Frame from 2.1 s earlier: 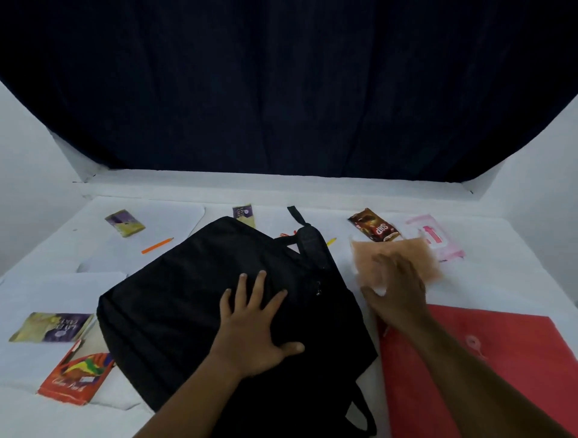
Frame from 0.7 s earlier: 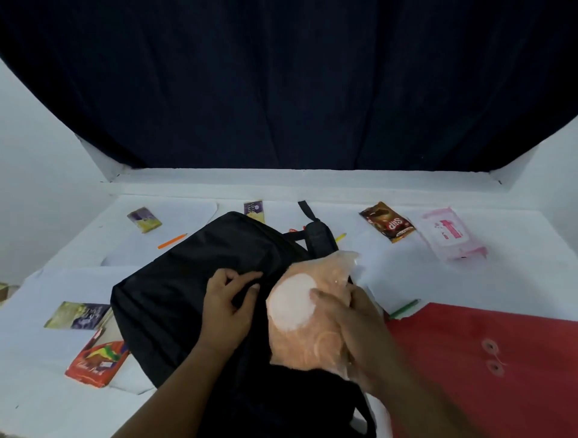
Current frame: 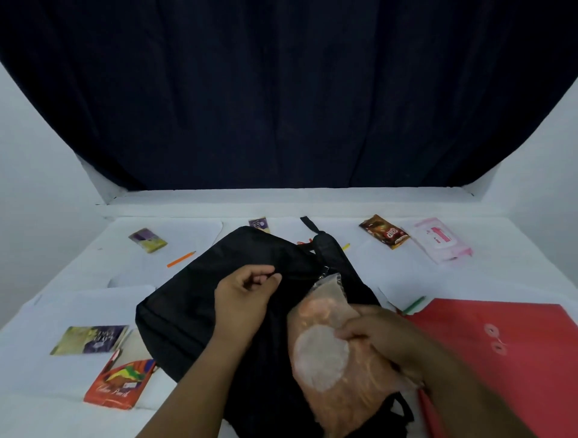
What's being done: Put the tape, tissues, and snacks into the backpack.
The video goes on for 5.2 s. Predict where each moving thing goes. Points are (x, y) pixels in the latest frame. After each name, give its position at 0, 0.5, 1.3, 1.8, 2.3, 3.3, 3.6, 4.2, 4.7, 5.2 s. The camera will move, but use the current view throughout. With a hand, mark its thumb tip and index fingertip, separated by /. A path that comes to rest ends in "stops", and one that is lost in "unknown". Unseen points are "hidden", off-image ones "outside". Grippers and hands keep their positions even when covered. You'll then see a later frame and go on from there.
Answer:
black backpack: (257, 325) (261, 325) (275, 323) (273, 320) (262, 325) (262, 325) (262, 325) (261, 326) (268, 330) (271, 331)
orange tissue pack: (334, 357) (306, 336) (277, 313) hidden hidden hidden hidden hidden hidden hidden
brown snack packet: (385, 232) (385, 232) (385, 232) (385, 232) (385, 232) (370, 253) (371, 243) (334, 322) (305, 308) (294, 311)
left hand: (277, 277)/(274, 270) (294, 309)/(274, 313) (261, 294)/(262, 302) (280, 297)/(278, 295) (308, 308)/(294, 281) (307, 293)/(295, 271) (309, 290)/(299, 269) (298, 310)/(291, 285) (274, 296)/(275, 283) (269, 300)/(266, 308)
right hand: (339, 336)/(324, 330) (307, 313)/(297, 307) (273, 312)/(270, 305) (283, 328)/(267, 306) (374, 277)/(365, 272) (389, 253)/(383, 256) (393, 240)/(384, 248) (348, 311)/(338, 298) (317, 289)/(304, 298) (289, 309)/(300, 301)

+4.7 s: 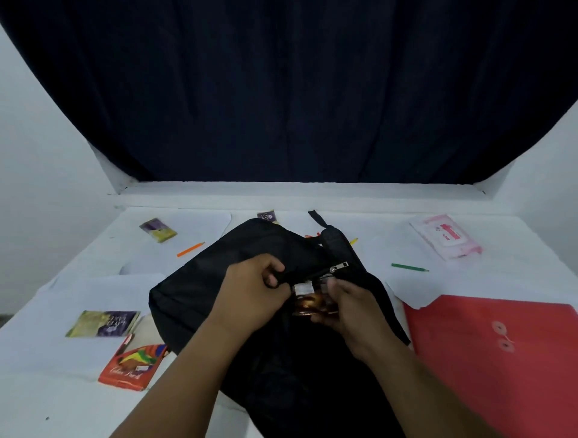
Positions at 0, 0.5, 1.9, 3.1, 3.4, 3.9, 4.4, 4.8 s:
black backpack: (275, 321) (278, 321) (328, 308) stops
brown snack packet: (313, 299) (302, 303) hidden hidden hidden hidden hidden hidden
purple and yellow layer cake packet: (103, 323) (103, 323) (106, 319) (74, 295) (92, 307) (94, 306) (213, 258) (338, 296)
purple and yellow layer cake packet: (158, 229) (158, 229) (158, 229) (144, 235) (143, 266) (231, 277) (359, 298) (367, 312)
left hand: (284, 286)/(285, 274) (279, 290)/(277, 297) (107, 323)/(109, 312) (75, 307)/(67, 298) (73, 316)/(81, 315) (89, 308)/(89, 302) (221, 255)/(215, 254) (339, 291)/(348, 295)
right hand: (326, 281)/(313, 289) (298, 300)/(309, 293) (125, 284)/(124, 294) (141, 233)/(135, 240) (126, 263)/(126, 258) (215, 274)/(215, 265) (352, 294)/(376, 262) (352, 311)/(349, 317)

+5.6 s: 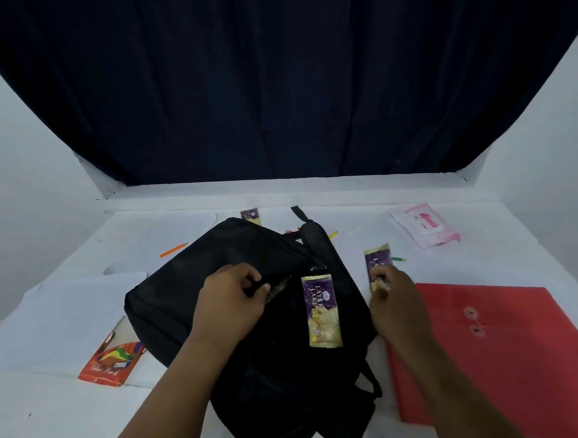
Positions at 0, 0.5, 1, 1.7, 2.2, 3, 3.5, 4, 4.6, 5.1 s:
black backpack: (255, 321) (252, 321) (255, 320) (252, 321) (243, 318) (245, 314) (245, 314) (242, 317) (251, 314) (256, 316)
purple and yellow layer cake packet: (322, 311) (322, 311) (308, 310) (305, 315) (262, 296) hidden hidden hidden hidden hidden
purple and yellow layer cake packet: (379, 268) (401, 305) (401, 305) (401, 305) (401, 305) (391, 297) (381, 285) (283, 297) (275, 284) hidden
left hand: (267, 286)/(262, 283) (268, 283)/(267, 285) (261, 280)/(259, 283) (256, 274)/(251, 276) (250, 280)/(246, 277) (259, 292)/(256, 271) (255, 292)/(259, 278) (239, 275)/(252, 256) (242, 282)/(253, 263) (231, 241)/(235, 238)
right hand: (380, 292)/(369, 275) (340, 301)/(348, 310) (299, 334)/(326, 296) (299, 297)/(306, 299) (259, 292)/(262, 287) (389, 316)/(386, 293) (387, 294)/(375, 302) (282, 292)/(280, 285) (258, 309)/(255, 293) (306, 232)/(299, 227)

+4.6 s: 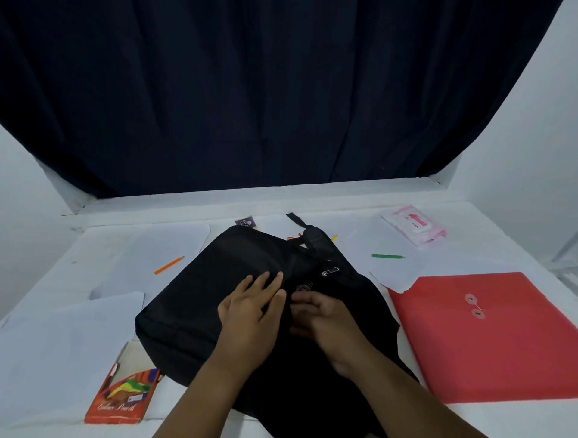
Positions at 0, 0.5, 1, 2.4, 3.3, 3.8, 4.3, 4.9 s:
purple and yellow layer cake packet: (304, 289) hidden hidden (313, 316) hidden hidden hidden hidden
purple and yellow layer cake packet: (246, 222) (246, 222) (246, 222) (246, 222) (246, 222) (246, 222) (250, 227) (362, 252)
small red snack packet: (294, 238) (294, 238) (291, 239) (342, 318) hidden hidden hidden (345, 321)
left hand: (284, 289)/(284, 270) (254, 249)/(255, 246) (249, 255)/(236, 247) (304, 296)/(300, 296) (289, 282)/(287, 281) (233, 260)/(216, 249) (234, 258)/(218, 246) (258, 264)/(257, 258)
right hand: (295, 316)/(288, 299) (328, 235)/(321, 231) (284, 240)/(292, 237) (339, 321)/(344, 315) (347, 287)/(335, 280) (272, 220)/(262, 216) (251, 240)/(248, 233) (372, 249)/(368, 249)

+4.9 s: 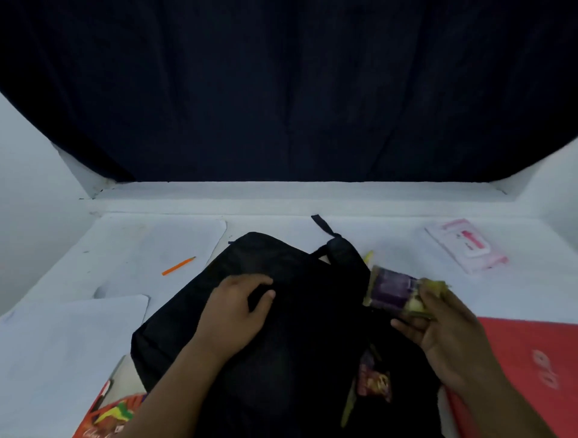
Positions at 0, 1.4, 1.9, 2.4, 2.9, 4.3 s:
black backpack: (289, 343) (282, 351) (279, 349) (285, 343) (296, 319) (335, 269)
purple and yellow layer cake packet: (405, 293) (337, 386) (349, 390) (340, 389) hidden hidden
left hand: (272, 289)/(272, 279) (328, 389)/(332, 363) outside/(309, 392) outside/(286, 402) (248, 397)/(251, 357) (270, 261)/(264, 255)
right hand: (418, 290)/(414, 289) (342, 344)/(356, 348) (352, 426)/(331, 382) (333, 418)/(316, 361) outside/(308, 363) (250, 397)/(252, 400)

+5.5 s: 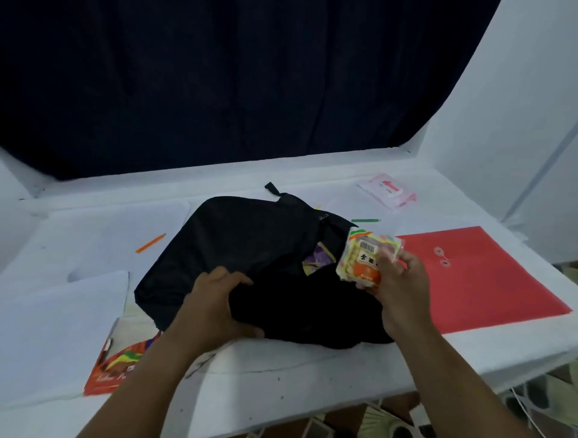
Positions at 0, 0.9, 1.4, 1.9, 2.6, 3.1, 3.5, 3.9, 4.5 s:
black backpack: (262, 271) (302, 259) (300, 266) (275, 270) (282, 255) (279, 257) (281, 257) (298, 260) (295, 264)
purple and yellow layer cake packet: (318, 259) (314, 263) (312, 265) (306, 269) stops
pink wet wipes pack: (387, 191) (387, 191) (387, 191) (387, 191) (387, 191) (387, 194) (392, 185) (393, 231) (407, 253)
left hand: (266, 342)/(257, 288) (297, 249)/(307, 248) (336, 257)/(320, 262) (312, 271)/(311, 261) (319, 262)/(320, 254) (319, 264)/(319, 256) (323, 258)/(321, 254) (384, 282)/(348, 275) (351, 279)/(355, 281)
right hand: (380, 251)/(380, 251) (302, 247)/(297, 228) (331, 239)/(325, 238) (383, 216)/(379, 201) (387, 214)/(402, 215) (380, 208)/(405, 190) (385, 192)/(402, 185) (399, 220)/(387, 236) (413, 238)/(392, 238)

